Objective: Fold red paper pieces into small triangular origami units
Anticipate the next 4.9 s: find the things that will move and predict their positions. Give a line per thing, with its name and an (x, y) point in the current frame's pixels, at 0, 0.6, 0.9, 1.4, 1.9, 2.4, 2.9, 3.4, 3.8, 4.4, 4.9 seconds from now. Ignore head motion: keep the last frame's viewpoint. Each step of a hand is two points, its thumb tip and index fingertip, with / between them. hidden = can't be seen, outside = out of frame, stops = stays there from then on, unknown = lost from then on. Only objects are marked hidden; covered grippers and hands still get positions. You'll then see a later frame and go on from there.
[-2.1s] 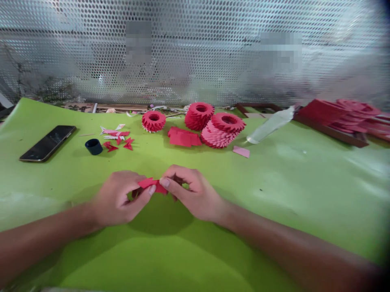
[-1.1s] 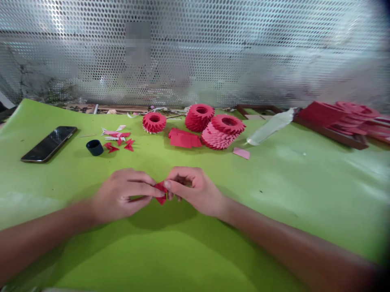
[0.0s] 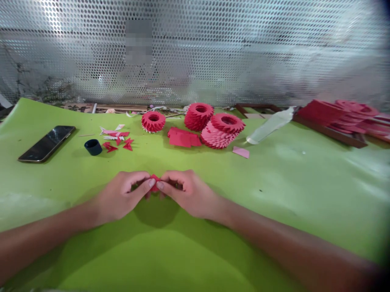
red paper piece: (155, 183) (156, 180) (157, 184) (159, 189) (163, 196) (161, 191) (163, 186) (162, 182) (158, 180) (153, 181) (156, 179)
left hand: (155, 180)/(149, 197) (154, 180)/(143, 197) (153, 186)/(143, 198) (154, 187)/(144, 201) (155, 194)/(151, 201) (156, 192)/(155, 196) (155, 187)/(154, 193) (154, 184)/(151, 194) (156, 185)/(151, 196) (153, 182)/(154, 192) (153, 181)/(155, 193)
right hand: (152, 185)/(160, 195) (155, 184)/(165, 193) (155, 190)/(163, 196) (155, 197)/(166, 204) (156, 199)/(168, 207) (159, 191)/(161, 203) (159, 197)/(165, 201) (158, 188)/(163, 198) (158, 186)/(163, 198) (165, 188)/(158, 192) (161, 186)/(158, 186)

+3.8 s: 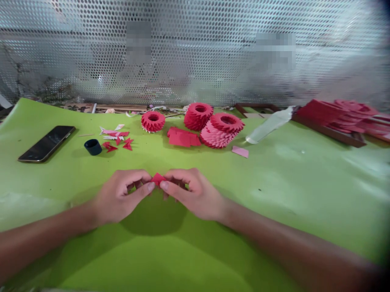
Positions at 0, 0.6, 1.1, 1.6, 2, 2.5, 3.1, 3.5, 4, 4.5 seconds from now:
red paper piece: (158, 179) (153, 181) (156, 179) (156, 177) (155, 179) (155, 181) (153, 186) (154, 190) stops
left hand: (155, 184)/(151, 196) (153, 181)/(154, 192) (153, 181)/(155, 192) (156, 184)/(152, 195) (157, 185)/(154, 195) (156, 187)/(149, 198) (156, 191)/(148, 203) (157, 195)/(149, 207) (157, 193)/(149, 206) (159, 191)/(146, 208)
right hand: (158, 185)/(163, 197) (165, 188)/(158, 192) (161, 185)/(158, 185) (160, 176)/(161, 164) (158, 181)/(155, 172) (158, 183)/(155, 176) (157, 190)/(163, 199) (153, 196)/(159, 205) (157, 197)/(164, 204) (150, 196)/(163, 201)

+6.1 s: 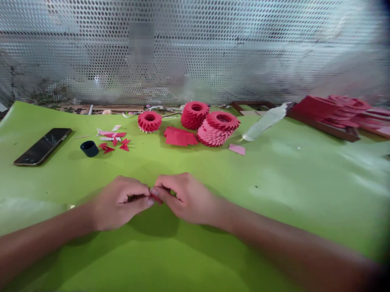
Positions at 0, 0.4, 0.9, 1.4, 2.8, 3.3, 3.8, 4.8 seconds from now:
red paper piece: (155, 197) (156, 183) (133, 164) (114, 148) stops
red paper piece: hidden hidden hidden (181, 136) (155, 177) (152, 177) (152, 178) (159, 174)
left hand: (152, 197)/(140, 213) (153, 189)/(140, 205) (121, 146)/(132, 155) (148, 203)/(149, 209) (147, 175)/(146, 176) (149, 177)/(148, 174) (148, 175)/(147, 176) (146, 176)/(146, 164)
right hand: (152, 190)/(159, 202) (151, 185)/(159, 194) (181, 147)/(181, 140) (188, 135)/(182, 139) (153, 184)/(155, 181) (157, 175)/(154, 179) (159, 176)/(152, 178) (155, 179)/(161, 187)

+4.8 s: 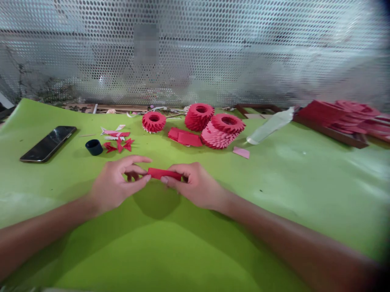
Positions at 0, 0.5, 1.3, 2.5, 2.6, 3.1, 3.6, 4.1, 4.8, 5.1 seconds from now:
red paper piece: (163, 174) (152, 162) (159, 169) (158, 169) (158, 169) (158, 170) (163, 160) (159, 190) (157, 206) (156, 201)
left hand: (151, 176)/(150, 164) (147, 166)/(144, 177) (152, 172)/(151, 178) (153, 169)/(150, 175) (153, 169)/(150, 176) (158, 178)/(155, 175) (147, 163)/(146, 166) (156, 182)/(147, 194) (160, 192)/(159, 200) (159, 189)/(158, 202)
right hand: (159, 179)/(165, 188) (169, 164)/(171, 174) (162, 173)/(166, 184) (160, 171)/(164, 183) (160, 171)/(165, 183) (161, 172)/(165, 184) (167, 163)/(169, 173) (168, 186)/(162, 188) (162, 213)/(154, 210) (160, 205)/(156, 206)

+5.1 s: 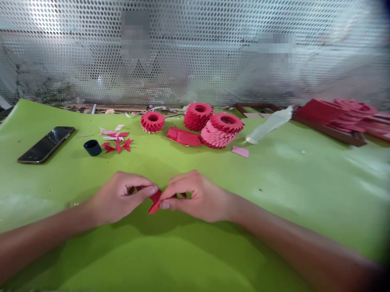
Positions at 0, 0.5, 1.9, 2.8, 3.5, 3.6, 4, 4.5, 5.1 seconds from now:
red paper piece: (155, 201) (157, 191) (158, 184) (157, 184) (157, 182) (157, 183) (157, 183) (156, 183) (156, 179)
left hand: (158, 190)/(157, 202) (155, 185)/(158, 192) (147, 179)/(155, 181) (151, 183)/(155, 185) (153, 181)/(154, 184) (153, 181)/(155, 184) (154, 181)/(155, 184) (151, 180)/(154, 184) (152, 178)/(153, 182)
right hand: (159, 206)/(155, 207) (162, 191)/(163, 196) (157, 194)/(157, 182) (160, 182)/(160, 182) (160, 180)/(158, 180) (160, 180)/(158, 180) (160, 179)/(160, 181) (159, 180)/(157, 181) (161, 176)/(155, 179)

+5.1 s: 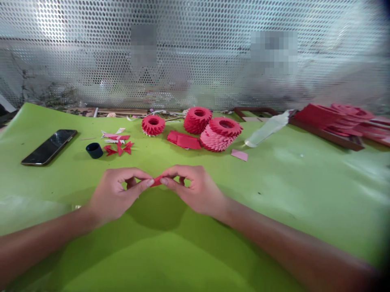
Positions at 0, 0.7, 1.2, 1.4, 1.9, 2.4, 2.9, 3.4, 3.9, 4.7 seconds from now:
red paper piece: (157, 182) (155, 177) (156, 189) (156, 188) (157, 183) (157, 195) (155, 194) (156, 183) (157, 182) (161, 182)
left hand: (152, 180)/(153, 184) (149, 175)/(147, 176) (157, 186)/(157, 187) (151, 184)/(157, 190) (154, 188)/(153, 196) (160, 197)/(146, 206) (160, 202)/(148, 204) (145, 182)/(149, 181) (151, 197)/(160, 191) (153, 201)/(162, 187)
right hand: (161, 178)/(156, 182) (163, 178)/(155, 179) (162, 187)/(157, 188) (162, 187)/(159, 188) (165, 179)/(161, 176) (163, 189)/(157, 181) (165, 186)/(158, 185) (167, 187)/(161, 186) (169, 186)/(162, 187) (161, 177)/(166, 177)

